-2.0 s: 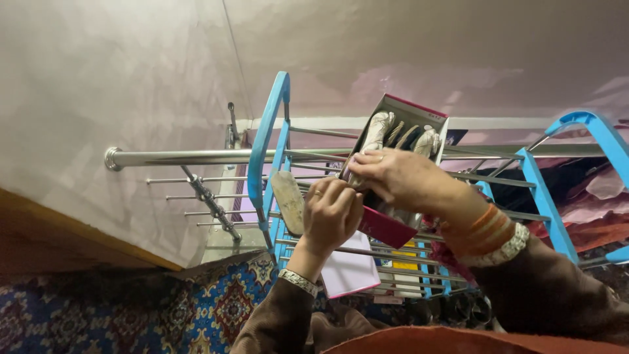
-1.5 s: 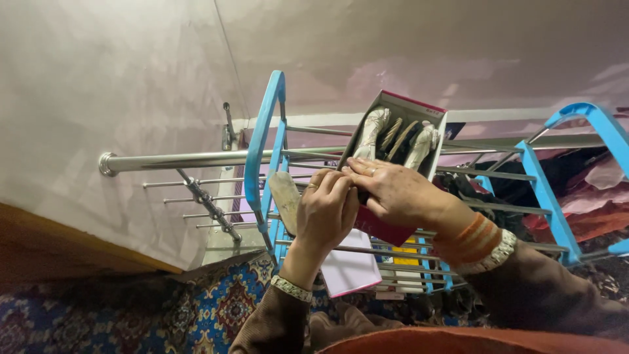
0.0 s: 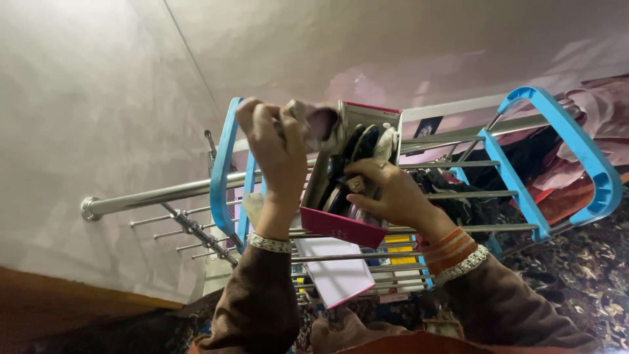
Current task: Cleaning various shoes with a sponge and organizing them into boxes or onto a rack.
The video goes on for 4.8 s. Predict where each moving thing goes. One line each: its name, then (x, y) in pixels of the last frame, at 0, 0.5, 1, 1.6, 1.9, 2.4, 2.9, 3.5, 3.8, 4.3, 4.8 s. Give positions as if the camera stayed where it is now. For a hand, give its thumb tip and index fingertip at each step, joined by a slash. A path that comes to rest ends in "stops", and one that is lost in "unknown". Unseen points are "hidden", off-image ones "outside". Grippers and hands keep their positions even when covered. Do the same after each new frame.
cream ballet flat with bow: (310, 126) (329, 121) (400, 126) (443, 172) (444, 172) (455, 169) (455, 169) (455, 169) (444, 164) (415, 134) (348, 143)
cream ballet flat with bow: (381, 162) (381, 162) (381, 162) (381, 162) (381, 162) (381, 162) (381, 162) (381, 162) (358, 167) (354, 165) (312, 151)
pair of navy dotted sandals: (350, 167) (342, 179) (342, 179) (355, 159) (355, 158) (402, 71) (501, 158) (482, 176) stops
left hand: (287, 112)/(282, 118) (276, 133)/(285, 141) (338, 144)/(346, 141) (354, 150)/(339, 137) (350, 156)/(342, 141) (396, 60)/(357, 46) (500, 177)/(472, 148) (413, 168)/(418, 156) (347, 222)/(350, 181) (354, 217)/(354, 195) (338, 187)/(331, 184)
right hand: (351, 200)/(350, 171) (364, 151)/(382, 99) (385, 174)/(383, 156) (459, 206)/(437, 196) (473, 204)/(448, 192) (412, 192)/(463, 111) (492, 212)/(537, 190) (485, 200)/(516, 159) (439, 207)/(445, 191) (406, 192)/(428, 179) (358, 199)/(359, 185)

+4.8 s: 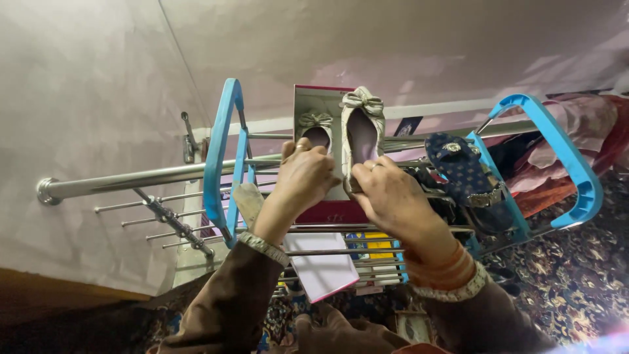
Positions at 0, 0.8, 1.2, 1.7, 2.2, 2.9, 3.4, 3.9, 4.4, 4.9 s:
cream ballet flat with bow: (362, 136) (343, 143) (366, 101) (335, 95) (348, 108) (332, 134) (339, 144) (342, 144) (340, 150) (337, 140)
cream ballet flat with bow: (316, 143) (312, 143) (306, 146) (306, 136) (306, 127) (300, 147) (308, 150) (307, 152) (307, 157) (310, 152)
left hand: (334, 182)/(328, 178) (321, 182)/(318, 179) (336, 192)/(315, 185) (334, 94)/(342, 88) (336, 126)/(312, 142) (320, 178)/(320, 168) (324, 183)/(322, 181) (330, 186)/(326, 191) (297, 169)/(297, 171) (314, 178)/(312, 169)
right hand: (357, 195)/(360, 180) (357, 185)/(357, 176) (375, 136)/(383, 129) (373, 162)/(386, 88) (358, 166)/(365, 132) (329, 183)/(344, 170) (336, 151)/(338, 151) (326, 161)/(325, 145) (318, 141)/(321, 132) (314, 157)/(327, 159)

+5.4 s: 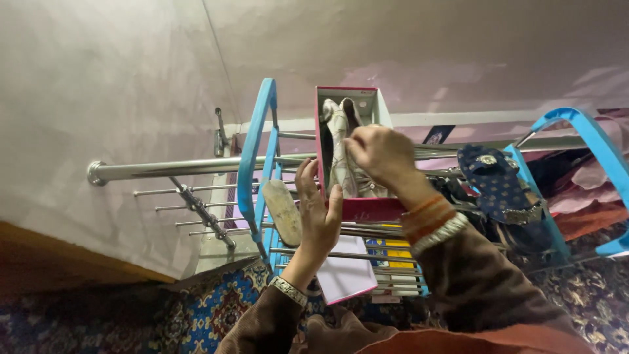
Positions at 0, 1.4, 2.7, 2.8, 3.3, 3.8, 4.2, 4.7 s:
cream ballet flat with bow: (359, 146) (364, 146) (369, 152) (369, 152) (364, 152) (366, 149) (363, 150) (372, 171)
left hand: (336, 187)/(318, 160) (352, 177)/(345, 156) (319, 212)/(294, 191) (319, 214)/(300, 189) (359, 220)/(357, 189) (362, 222)/(354, 198) (360, 221)/(355, 194) (327, 193)/(321, 170)
right hand: (344, 145)/(357, 149) (360, 178)/(375, 144) (370, 201)/(373, 190) (370, 203)/(372, 193) (354, 182)/(363, 148) (360, 182)/(373, 152) (356, 175)/(376, 158) (363, 184)/(371, 166)

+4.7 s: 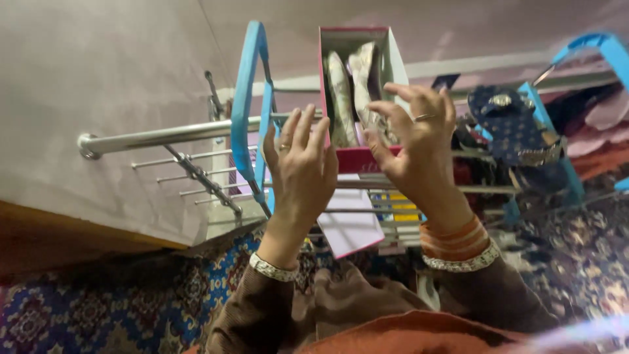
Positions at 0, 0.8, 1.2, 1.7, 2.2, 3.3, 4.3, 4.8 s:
pink shoebox lid: (349, 216) (359, 220) (366, 226) (424, 196) (395, 101) (373, 86) stops
red and black cleaning cloth: (467, 162) (467, 162) (467, 162) hidden hidden hidden (441, 155) (435, 165)
left hand: (331, 144)/(324, 119) (349, 188)/(353, 152) (348, 210)/(343, 173) (391, 207)/(380, 181) (346, 74)/(337, 58) (338, 119)/(306, 95) (479, 169)/(497, 148) (464, 212)/(487, 184)
right hand: (369, 129)/(377, 109) (360, 253)/(354, 250) (373, 271)/(368, 250) (550, 166)/(610, 122) (446, 133)/(451, 99) (465, 105)/(501, 59) (452, 192)/(469, 165) (446, 192)/(457, 172)

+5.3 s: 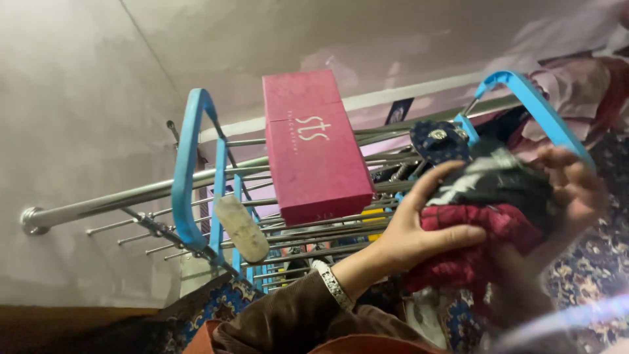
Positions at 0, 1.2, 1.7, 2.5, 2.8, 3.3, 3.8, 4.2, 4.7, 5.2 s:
pink shoebox base: (326, 213) (346, 217) (342, 217) (341, 219) (334, 213) (336, 210) (332, 208) (343, 203) (340, 195) (322, 167)
pink shoebox lid: (314, 141) (328, 151) (325, 151) (326, 150) (318, 137) (322, 146) (320, 144) (326, 142) (325, 130) (338, 127)
red and black cleaning cloth: (482, 221) (304, 148) (288, 129) (307, 93) (310, 169) (327, 111) (285, 146) (352, 84) (407, 175) (362, 257)
left hand: (476, 237)/(461, 169) (312, 178)/(296, 152) (308, 177)/(283, 148) (306, 176)/(281, 150) (284, 159)/(284, 145) (287, 162)/(282, 141) (270, 156)/(295, 149) (301, 162)/(287, 155) (303, 143)/(279, 149) (330, 147)/(297, 157)
right hand: (490, 236)/(563, 184) (316, 162)/(287, 128) (303, 144)/(279, 108) (309, 112)/(296, 74) (336, 190)/(304, 151) (332, 125)/(325, 88) (294, 172)/(278, 125) (341, 86)/(344, 64) (394, 187)/(406, 164) (383, 250)/(394, 232)

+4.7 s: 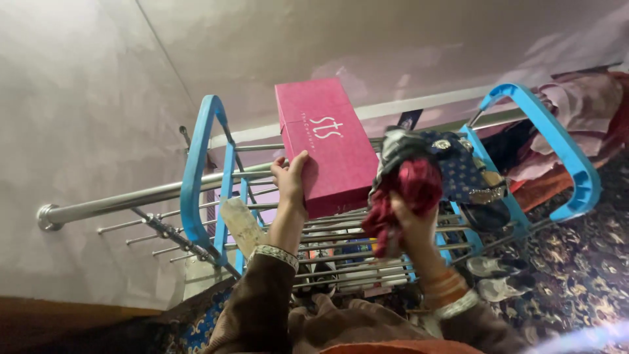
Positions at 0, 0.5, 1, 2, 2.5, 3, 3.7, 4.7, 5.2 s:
pink shoebox base: (339, 205) (321, 176) (367, 236) (426, 215) (402, 235) (309, 138) (334, 183) (352, 143) (378, 123)
pink shoebox lid: (326, 141) (339, 138) (373, 151) (367, 196) (370, 186) (346, 128) (342, 150) (340, 100) (354, 85)
red and black cleaning cloth: (405, 187) (359, 267) (455, 175) (487, 94) (526, 80) (378, 184) (400, 177) (469, 128) (348, 170)
left hand: (304, 153)/(282, 157) (330, 156)/(298, 166) (329, 178)/(350, 171) (310, 202)/(330, 202) (318, 194)/(332, 162) (345, 174)/(292, 162) (299, 146)/(255, 142) (267, 143)/(274, 147) (272, 137)/(286, 131)
right hand: (391, 198)/(404, 176) (380, 260)/(392, 243) (450, 199)/(465, 166) (453, 145)/(459, 121) (457, 125)/(458, 92) (398, 200)/(389, 156) (407, 198)/(417, 145) (441, 155)/(461, 116) (346, 204)/(353, 174)

